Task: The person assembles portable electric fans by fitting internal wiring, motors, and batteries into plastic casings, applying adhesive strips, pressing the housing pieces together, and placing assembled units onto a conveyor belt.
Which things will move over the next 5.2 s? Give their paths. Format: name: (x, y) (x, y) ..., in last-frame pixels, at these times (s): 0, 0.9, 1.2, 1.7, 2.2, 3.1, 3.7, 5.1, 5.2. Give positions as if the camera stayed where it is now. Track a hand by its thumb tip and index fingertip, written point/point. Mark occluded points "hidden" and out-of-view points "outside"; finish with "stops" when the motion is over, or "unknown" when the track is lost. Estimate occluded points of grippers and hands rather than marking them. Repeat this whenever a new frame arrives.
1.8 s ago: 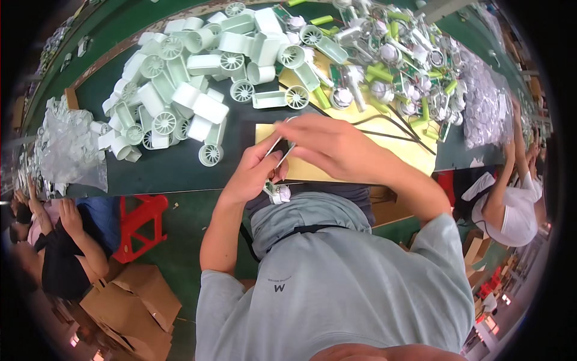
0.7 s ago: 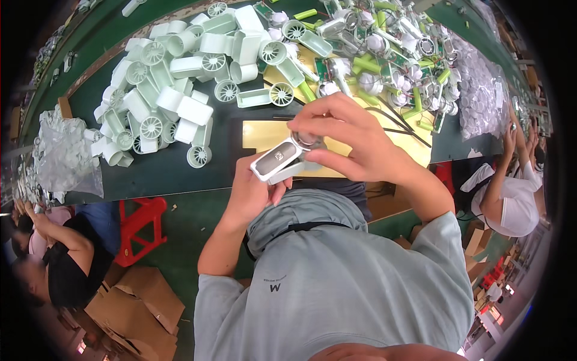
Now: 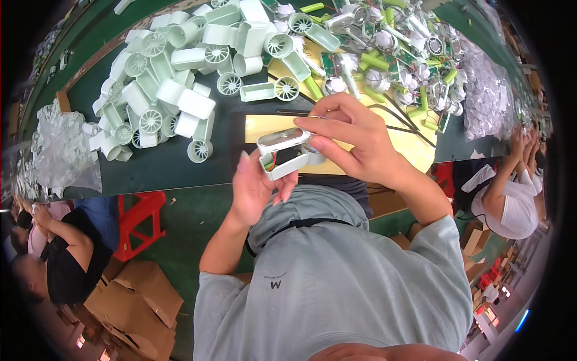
mint fan casing: (294, 163) (297, 163) (301, 164) (305, 156) (309, 152) (295, 148) (293, 149) outside outside
fan motor and faceplate assembly: (288, 138) (292, 147) (296, 147) (298, 146) (313, 166) (311, 154) (308, 153) hidden hidden
mint fan casing: (269, 90) (269, 90) (269, 90) (269, 90) (269, 90) (269, 90) (269, 90) (271, 136) (268, 140)
left hand: (242, 149)/(291, 149) (292, 170)/(289, 150) (293, 168)/(289, 148) (295, 161)/(294, 143) (313, 174)/(301, 137) (282, 159)/(288, 140) (285, 159)/(288, 146) (277, 149)/(252, 120) (273, 154)/(248, 119)
right hand: (317, 140)/(302, 124) (320, 150)/(302, 134) (321, 150)/(306, 133) (322, 149)/(304, 134) (330, 114)/(317, 131) (334, 111)/(306, 126) (334, 108)/(302, 126) outside outside

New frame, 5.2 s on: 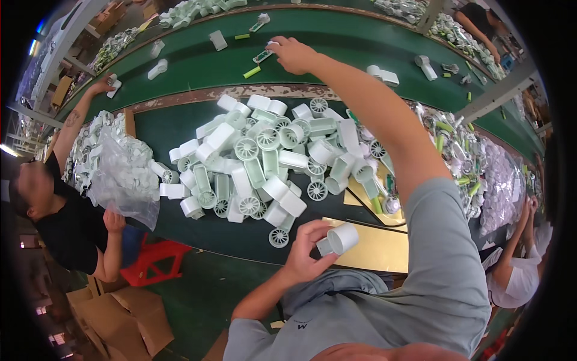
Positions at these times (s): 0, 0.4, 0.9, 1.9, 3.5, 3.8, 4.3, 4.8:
mint fan casing: (337, 241) (322, 233) (353, 237) (344, 231) (331, 230) (335, 230) (341, 245) (338, 239)
fan motor and faceplate assembly: (265, 54) (283, 64) (384, 235) (372, 276) (331, 272) (329, 271) (325, 275) (321, 276)
black adhesive foam pad: hidden hidden hidden hidden (353, 248) (355, 250) (344, 248) (339, 240)
left hand: (336, 251)/(325, 222) (304, 231)/(323, 206) (331, 225)/(356, 214) (349, 238)/(334, 204) (332, 237)/(328, 204) (334, 240)/(337, 211) (337, 249)/(351, 233) (338, 246)/(348, 222)
right hand: (279, 61)/(269, 50) (288, 70)/(288, 58) (387, 226)/(372, 206) (365, 282)/(368, 265) (358, 252)/(363, 242) (361, 257)/(359, 244) (354, 250)/(355, 243) (367, 250)/(362, 240)

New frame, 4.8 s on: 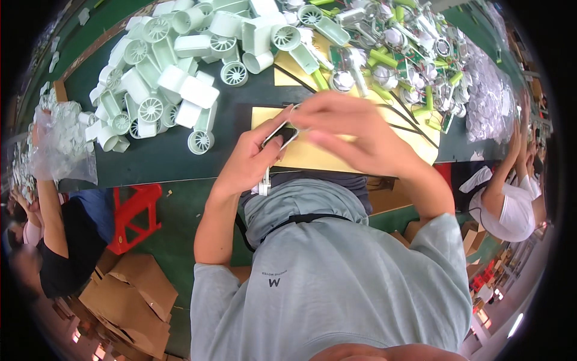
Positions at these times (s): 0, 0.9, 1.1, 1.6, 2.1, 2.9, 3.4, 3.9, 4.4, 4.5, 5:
mint fan casing: (281, 134) (302, 143) (307, 170) (306, 173) (305, 173) (306, 160) (316, 148) (315, 147) (309, 147) (312, 146) (307, 143)
fan motor and faceplate assembly: (263, 183) (321, 155) (305, 148) (305, 150) (301, 155) (306, 153) (321, 162) (327, 158) (322, 155) (322, 154) (318, 141)
left hand: (282, 142)/(291, 111) (287, 152)/(300, 131) (274, 159)/(308, 153) (273, 179)/(301, 156) (280, 171)/(299, 158) (299, 163)/(305, 140) (321, 162)/(312, 125) (322, 162)/(313, 131) (309, 166)/(306, 138) (311, 164)/(309, 134) (301, 149)/(306, 135)
right hand: (314, 137)/(304, 124) (346, 169)/(330, 144) (337, 159)/(322, 144) (336, 159)/(320, 142) (335, 168)/(314, 154) (337, 164)/(316, 154) (339, 112)/(321, 124) (346, 107)/(325, 123) (346, 108)/(320, 123) (343, 106)/(321, 118) (335, 120)/(314, 115)

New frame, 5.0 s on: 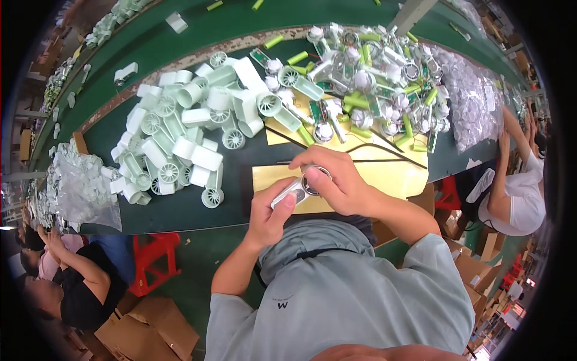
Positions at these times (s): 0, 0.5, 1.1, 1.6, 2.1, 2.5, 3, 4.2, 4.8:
mint fan casing: (296, 190) (300, 191) (305, 190) (305, 194) (307, 183) (300, 201) (298, 195) (294, 184) (285, 1)
fan motor and faceplate assembly: (305, 187) (303, 203) (310, 202) (313, 209) (312, 211) (311, 212) (313, 200) (310, 191) hidden
left hand: (293, 195)/(298, 182) (304, 207)/(300, 182) (309, 211)/(304, 193) (300, 212)/(294, 179) (263, 179)/(262, 166) (302, 214)/(293, 183) (299, 211)/(295, 182) (292, 200)/(284, 163) (262, 111)/(255, 75)
right hand: (312, 168)/(298, 166) (318, 178)/(305, 169) (324, 184)/(311, 169) (322, 199)/(309, 179) (318, 201)/(315, 174) (315, 190)/(299, 186) (316, 171)/(305, 189) (312, 157)/(305, 176) outside

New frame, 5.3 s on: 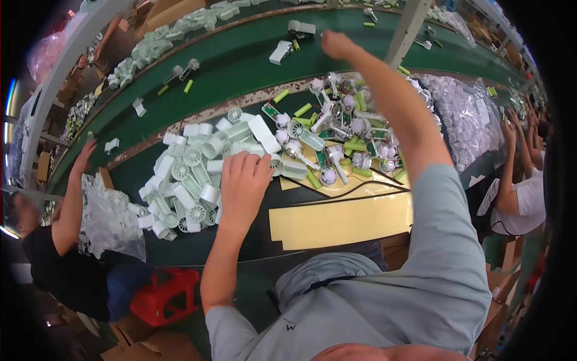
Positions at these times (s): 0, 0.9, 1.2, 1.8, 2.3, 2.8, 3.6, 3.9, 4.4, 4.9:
mint fan casing: hidden (296, 208) (290, 210) (276, 212) (239, 237) (259, 228) (296, 222) (289, 231) (288, 236) (286, 218)
fan motor and faceplate assembly: (326, 34) (324, 235) (331, 245) (324, 253) (265, 271) (271, 262) (288, 260) stops
black adhesive foam pad: hidden hidden hidden hidden hidden (308, 230) (321, 217) (286, 234) (287, 229) (287, 225)
left hand: (270, 173)/(268, 157) (287, 210)/(302, 197) (280, 210)/(297, 195) (287, 220)/(283, 206) (238, 243)/(246, 215) (263, 236)/(268, 223) (294, 230)/(296, 211) (289, 241)/(300, 218) (291, 239)/(303, 226) (287, 234)/(295, 208)
right hand: (324, 46)/(327, 39) (325, 253)/(318, 221) (330, 261)/(321, 234) (325, 267)/(312, 248) (289, 244)/(286, 233) (315, 232)/(317, 229) (328, 224)/(322, 214) (300, 234)/(296, 227) (301, 236)/(300, 228) (318, 240)/(315, 219)

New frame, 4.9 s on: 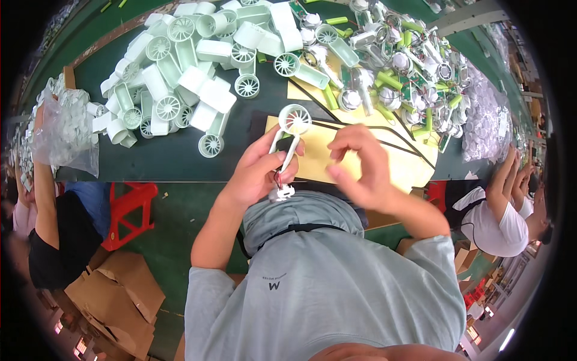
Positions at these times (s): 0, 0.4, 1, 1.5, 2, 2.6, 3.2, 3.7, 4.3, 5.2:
mint fan casing: (289, 134) (293, 126) (309, 174) (305, 180) (312, 177) (311, 178) (316, 174) (315, 167) (319, 163) (321, 163)
fan motor and faceplate assembly: (281, 191) (332, 162) (311, 151) (304, 158) (308, 161) (310, 165) (319, 161) (319, 156) (322, 176) (326, 176)
left hand: (283, 156)/(298, 125) (289, 135)/(301, 124) (284, 159)/(316, 153) (287, 178)/(308, 163) (304, 188)/(317, 167) (301, 184)/(306, 162) (310, 178)/(310, 157) (316, 172)/(310, 149) (322, 182)/(313, 145) (325, 185)/(302, 160)
right hand: (324, 172)/(328, 145) (329, 173)/(345, 152) (335, 158)/(326, 139) (332, 166)/(320, 148) (336, 167)/(324, 150) (339, 169)/(327, 156) (344, 169)/(335, 159) (341, 165)/(332, 154) (344, 128)/(331, 143) (347, 123)/(331, 145)

